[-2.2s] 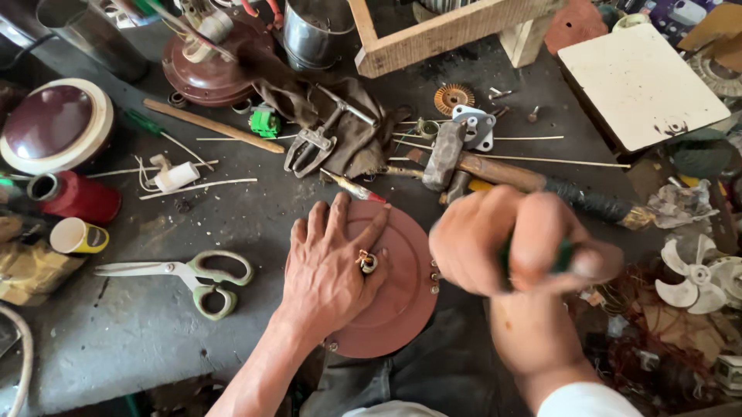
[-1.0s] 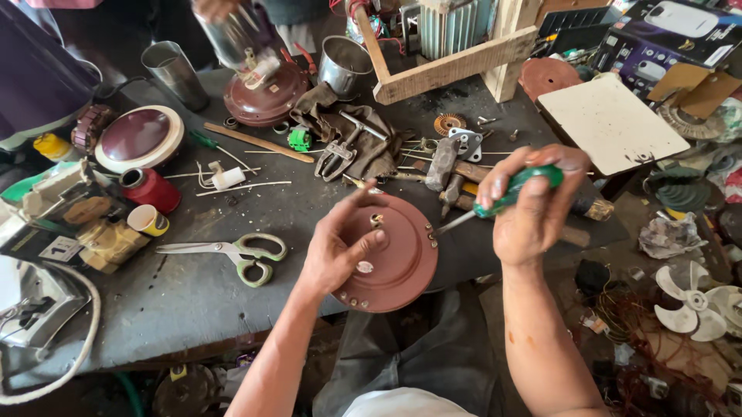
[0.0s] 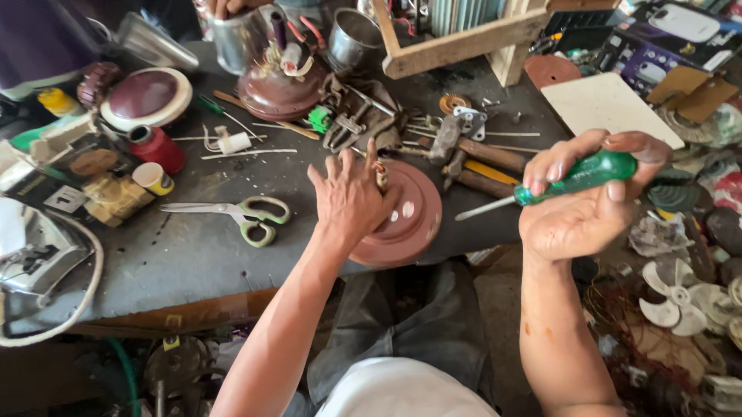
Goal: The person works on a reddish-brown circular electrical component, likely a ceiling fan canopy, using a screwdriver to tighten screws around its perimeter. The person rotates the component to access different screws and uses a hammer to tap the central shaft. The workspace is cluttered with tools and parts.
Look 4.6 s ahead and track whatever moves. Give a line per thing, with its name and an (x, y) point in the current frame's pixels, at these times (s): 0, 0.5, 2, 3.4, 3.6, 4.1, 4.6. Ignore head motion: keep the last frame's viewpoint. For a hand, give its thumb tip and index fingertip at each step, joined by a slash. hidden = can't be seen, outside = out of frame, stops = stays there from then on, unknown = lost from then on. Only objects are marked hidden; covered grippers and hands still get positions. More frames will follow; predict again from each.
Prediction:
reddish-brown round fan motor housing: (388, 213) (390, 212) (385, 199) (391, 177) (382, 177) (379, 183) (381, 185)
large green-handled screwdriver: (543, 189) (498, 198) (406, 198) (370, 174) (420, 162) (473, 176) (507, 233)
left hand: (399, 185)/(370, 143) (399, 182)/(367, 153) (386, 168)/(367, 133) (401, 167)/(371, 123) (403, 163)/(366, 119) (362, 172)/(319, 128) (344, 166)/(330, 138)
right hand: (618, 181)/(608, 156) (553, 174)/(558, 144) (438, 199)/(392, 188) (370, 171)/(358, 192) (435, 169)/(431, 147) (482, 180)/(511, 156) (538, 263)/(522, 229)

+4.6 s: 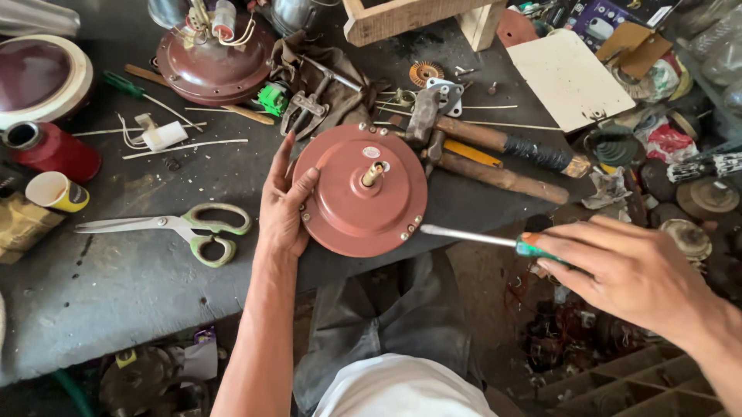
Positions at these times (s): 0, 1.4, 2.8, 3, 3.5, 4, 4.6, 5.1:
reddish-brown round fan motor housing: (361, 190) (350, 186) (338, 183) (341, 183) (332, 184) (336, 183) (334, 182) (350, 195)
large green-handled screwdriver: (510, 242) (479, 226) (485, 248) (468, 242) (490, 257) (468, 244) (484, 250) (463, 247)
left hand: (316, 173)/(292, 135) (319, 187)/(292, 136) (318, 198)/(302, 137) (321, 197)/(308, 139) (315, 204)/(299, 139) (317, 201)/(304, 142) (314, 197)/(296, 143) (310, 199)/(291, 148)
right hand: (546, 274)/(529, 239) (546, 262)/(479, 236) (535, 285)/(515, 258) (528, 293)/(480, 256) (538, 285)/(515, 264) (542, 294)/(486, 260) (529, 295)/(504, 272) (503, 282)/(487, 242)

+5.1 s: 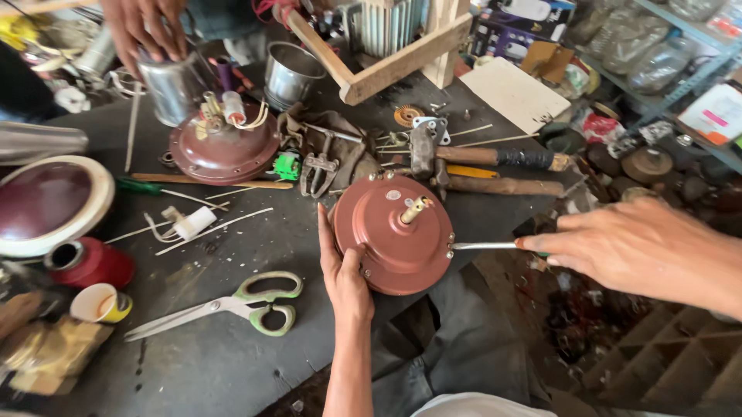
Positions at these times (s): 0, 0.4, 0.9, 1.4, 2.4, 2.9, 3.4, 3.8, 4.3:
large green-handled screwdriver: (514, 246) (548, 209) (542, 217) (410, 151) (374, 158) stops
small wooden-handled hammer: (499, 185) (499, 185) (499, 185) (499, 185) (477, 183) (456, 212) (462, 204) (460, 210) (478, 185)
left hand: (358, 246)/(323, 206) (377, 237)/(347, 184) (392, 206)/(376, 170) (399, 210)/(405, 197) (422, 259)/(357, 185) (428, 253)/(355, 196) (430, 252)/(353, 204) (416, 259)/(350, 184) (425, 260)/(342, 186)
right hand: (559, 265)/(526, 236) (569, 228)/(550, 204) (557, 233)/(547, 207) (467, 159)/(456, 133) (500, 199)/(487, 172) (486, 229)/(454, 186) (478, 228)/(449, 181) (486, 234)/(452, 186) (481, 223)/(463, 165)

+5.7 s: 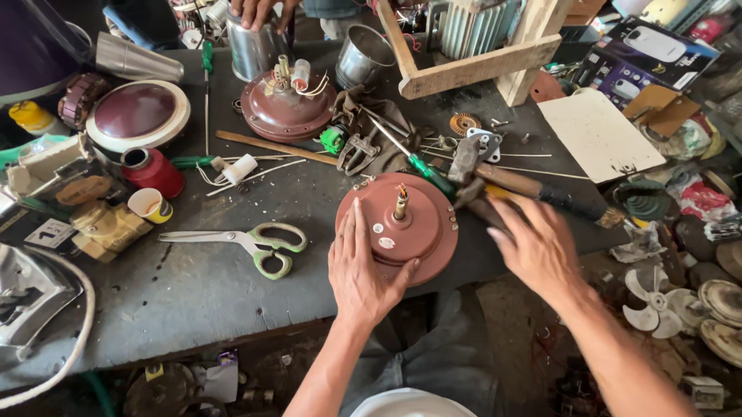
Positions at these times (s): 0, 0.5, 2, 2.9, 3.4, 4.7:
small wooden-handled hammer: (501, 225) (520, 246) stops
right hand: (487, 228)/(485, 193) (391, 207)/(398, 197) (388, 210)/(408, 191) (395, 212)/(384, 187) (385, 218)/(395, 183) (389, 220)/(379, 180)

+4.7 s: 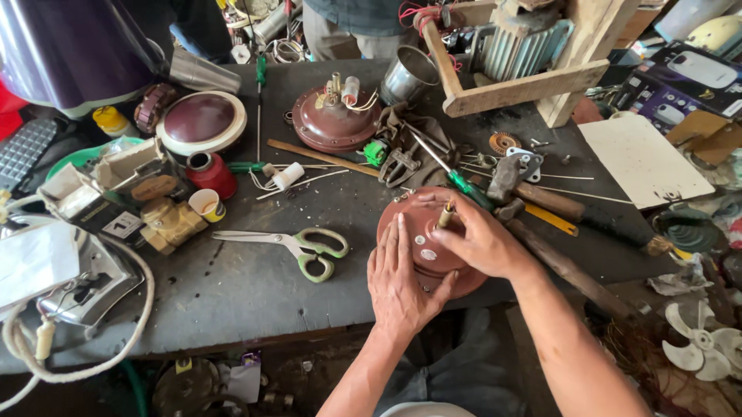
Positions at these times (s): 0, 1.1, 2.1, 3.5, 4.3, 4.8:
reddish-brown round fan motor housing: (434, 243) (443, 257) (544, 409) (420, 319) (431, 334) (423, 334)
left hand: (452, 273)/(399, 216) (463, 323)/(381, 248) (421, 303)/(472, 302) (367, 355)/(412, 298) (378, 365)/(429, 315) (386, 351)/(422, 321)
right hand: (432, 233)/(426, 195) (481, 178)/(454, 204) outside/(617, 392) (490, 309)/(471, 287) (498, 328)/(500, 303) (485, 315)/(509, 329)

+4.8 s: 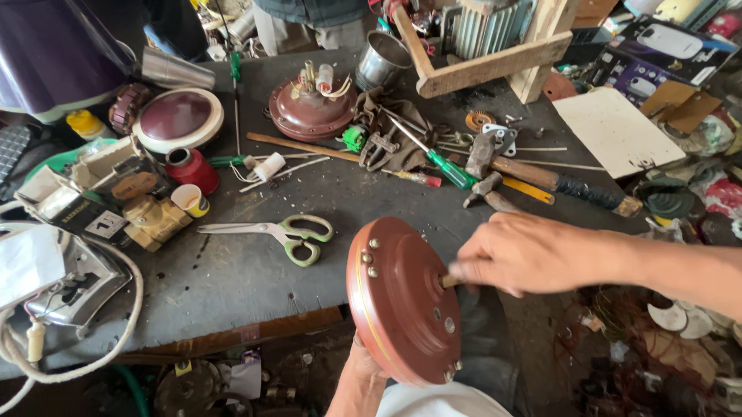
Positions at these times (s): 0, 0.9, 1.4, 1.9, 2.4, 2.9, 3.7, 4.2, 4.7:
reddish-brown round fan motor housing: (403, 301) (407, 289) (410, 267) (398, 250) (391, 247) (393, 245) (394, 245) (393, 244) (390, 240)
large green-handled screwdriver: (430, 153) (430, 153) (430, 153) (429, 147) (464, 147) (518, 200) (515, 200) (515, 201) (494, 184)
left hand: (372, 322)/(406, 293) (363, 312)/(405, 282) (361, 262)/(383, 237) (354, 234)/(354, 196) (350, 238)/(344, 195) (352, 236)/(346, 194) (354, 237)/(347, 195) (355, 236)/(347, 195) (352, 232)/(350, 194)
right hand: (456, 272)/(481, 284) (452, 237)/(496, 253) (450, 263)/(457, 247) (444, 176)/(449, 150) (494, 169)/(489, 147) (577, 227)/(549, 204) (586, 228)/(539, 206) (594, 225)/(545, 212) (576, 192)/(520, 193)

